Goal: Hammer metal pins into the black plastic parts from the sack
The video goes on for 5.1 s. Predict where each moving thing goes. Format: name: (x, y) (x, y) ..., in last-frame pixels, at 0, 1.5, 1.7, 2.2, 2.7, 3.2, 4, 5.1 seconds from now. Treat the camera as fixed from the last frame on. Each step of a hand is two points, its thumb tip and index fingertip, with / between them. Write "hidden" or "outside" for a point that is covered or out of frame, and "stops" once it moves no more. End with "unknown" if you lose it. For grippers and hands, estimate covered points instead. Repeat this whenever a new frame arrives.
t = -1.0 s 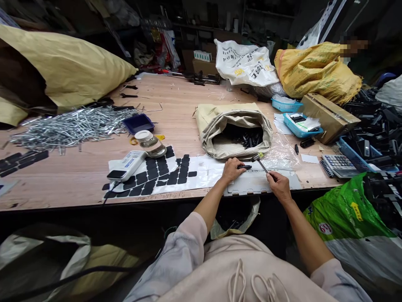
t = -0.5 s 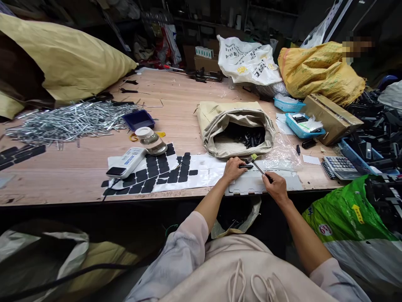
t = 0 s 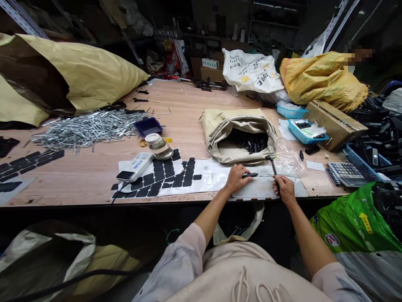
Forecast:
small hammer: (274, 169) (272, 169) (271, 169) (267, 174) (262, 174) (275, 167) (275, 166) (269, 173)
black plastic part: hidden (251, 172) (251, 170) (251, 169) (248, 170) (253, 192) hidden hidden
left hand: (251, 179)/(251, 175) (247, 173)/(249, 170) (247, 173)/(249, 170) (248, 173)/(249, 169) (249, 173)/(249, 169) (248, 194)/(250, 189) (250, 145)/(246, 148) (250, 173)/(250, 169)
right hand: (276, 174)/(273, 177) (274, 175)/(272, 179) (273, 175)/(270, 179) (270, 180)/(268, 180) (266, 180)/(264, 179) (277, 172)/(274, 175) (275, 171)/(274, 175) (271, 179)/(270, 179)

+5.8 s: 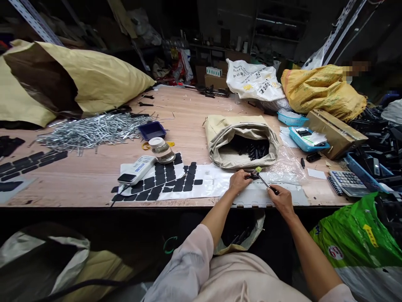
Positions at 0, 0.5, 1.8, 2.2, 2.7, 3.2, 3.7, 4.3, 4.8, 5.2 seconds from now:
small hammer: (264, 181) (282, 177) (280, 173) (279, 174) (267, 182) (264, 182) (277, 174) (275, 173) (277, 173) (275, 175)
black plastic part: hidden hidden (246, 153) (253, 178) (252, 177) (251, 177) (255, 206) hidden hidden hidden
black plastic part: hidden hidden hidden hidden hidden hidden hidden hidden (254, 149) (249, 177)
left hand: (252, 179)/(252, 176) (253, 187)/(252, 184) (247, 158)/(247, 156) (252, 181)/(253, 176) (251, 180)/(251, 178) (252, 181)/(251, 178) (253, 208)/(254, 202) (255, 155)/(255, 156) (255, 154)/(254, 153) (249, 180)/(251, 176)
right hand: (268, 187)/(268, 186) (281, 179)/(280, 182) (280, 179)/(278, 183) (280, 181)/(278, 182) (272, 189)/(270, 186) (268, 188)/(267, 186) (278, 179)/(277, 181) (276, 179)/(275, 182) stops

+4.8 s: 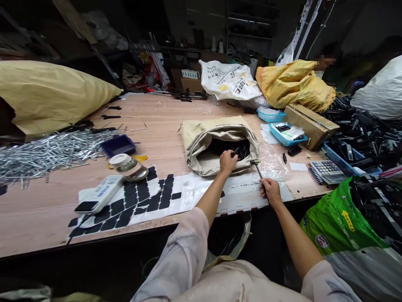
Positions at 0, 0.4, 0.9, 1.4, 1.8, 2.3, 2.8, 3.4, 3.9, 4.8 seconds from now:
small hammer: (259, 173) (257, 176) (250, 183) (248, 182) (259, 174) (257, 174) (256, 174) (256, 175) (256, 175) (252, 181)
black plastic part: (235, 152) (233, 182) (233, 180) (232, 181) (235, 194) hidden hidden hidden hidden hidden
black plastic part: hidden hidden hidden hidden hidden hidden hidden hidden (221, 157) (233, 179)
left hand: (236, 157)/(235, 155) (233, 184)/(234, 179) (234, 183)/(234, 179) (234, 183)/(235, 179) (236, 197)/(238, 192) (226, 178)/(227, 173) unknown
right hand: (260, 179)/(260, 182) (258, 181)/(258, 183) (255, 189)/(253, 186) (253, 188)/(252, 186) (260, 179)/(260, 181) (258, 180)/(258, 182) (257, 179)/(257, 182) (257, 180)/(257, 183) (257, 180)/(257, 183) (257, 188)/(255, 186)

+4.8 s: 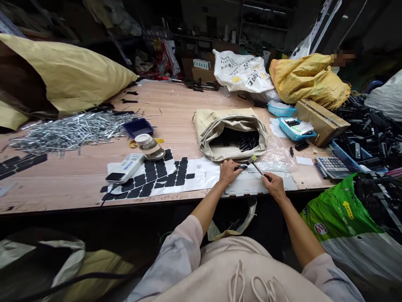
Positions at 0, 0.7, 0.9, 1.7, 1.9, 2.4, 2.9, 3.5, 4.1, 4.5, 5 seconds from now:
small hammer: (259, 169) (250, 170) (256, 167) (264, 164) (264, 164) (264, 164) (263, 164) (257, 169) (255, 170) (269, 164) (265, 163)
black plastic part: hidden hidden hidden hidden hidden (225, 142) (241, 170) (241, 167) (241, 167) (243, 181) hidden
left hand: (242, 169)/(241, 166) (242, 169)/(241, 167) (242, 169)/(241, 167) (234, 169)/(235, 165) (221, 147)/(221, 145) (225, 145)/(226, 143) (243, 172)/(243, 165) (241, 170)/(242, 166) (242, 170)/(242, 167) (245, 183)/(246, 179) (233, 156)/(233, 153)
right hand: (263, 176)/(261, 175) (256, 176)/(255, 174) (259, 174)/(258, 173) (265, 169)/(264, 171) (265, 168)/(264, 171) (266, 168)/(265, 171) (264, 169)/(263, 172) (261, 176)/(259, 174) (259, 176)/(258, 174) (269, 168)/(268, 171) (266, 169)/(265, 171)

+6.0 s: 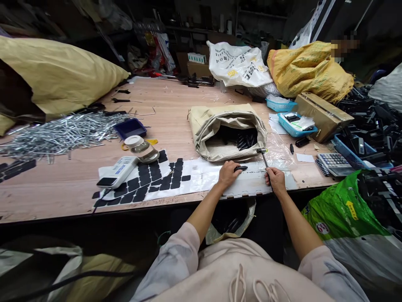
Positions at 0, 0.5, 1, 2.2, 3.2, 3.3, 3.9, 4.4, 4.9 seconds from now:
small hammer: (265, 162) (257, 170) (253, 170) (263, 163) (265, 162) (265, 162) (258, 170) (256, 169) (259, 165)
black plastic part: hidden hidden hidden hidden (230, 143) (237, 161) (242, 167) stops
left hand: (241, 171)/(241, 168) (240, 170)/(241, 166) (241, 169)/(241, 167) (241, 188)/(243, 186) (231, 148)/(229, 147) (238, 161)/(237, 158) (240, 170)/(241, 167) stops
right hand: (266, 167)/(264, 170) (261, 177)/(260, 174) (258, 177)/(256, 174) (264, 170)/(263, 173) (265, 169)/(264, 172) (266, 169)/(264, 172) (261, 177)/(260, 176) (259, 176)/(258, 174) (261, 172)/(261, 171)

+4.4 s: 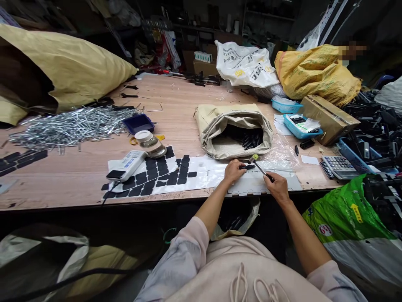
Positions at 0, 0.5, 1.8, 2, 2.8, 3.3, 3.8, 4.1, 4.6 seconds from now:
small hammer: (261, 169) (264, 164) (270, 160) (271, 161) (272, 162) (262, 169) (260, 168) (258, 169) (272, 163)
black plastic part: hidden hidden hidden hidden (244, 167) (244, 167) (245, 166) (245, 166) (249, 179)
left hand: (245, 169)/(246, 166) (245, 170)/(246, 166) (221, 139)/(223, 140) (223, 139)/(225, 140) (243, 170)/(243, 165) (243, 169)/(244, 166) (243, 169)/(244, 166) (243, 170)/(244, 166) (245, 182)/(246, 178)
right hand: (264, 175)/(263, 174) (266, 171)/(265, 170) (272, 166)/(271, 169) (272, 166)/(271, 169) (272, 166)/(271, 169) (265, 176)/(264, 175) (262, 175)/(261, 174) (261, 176)/(261, 175) (273, 170)/(271, 173)

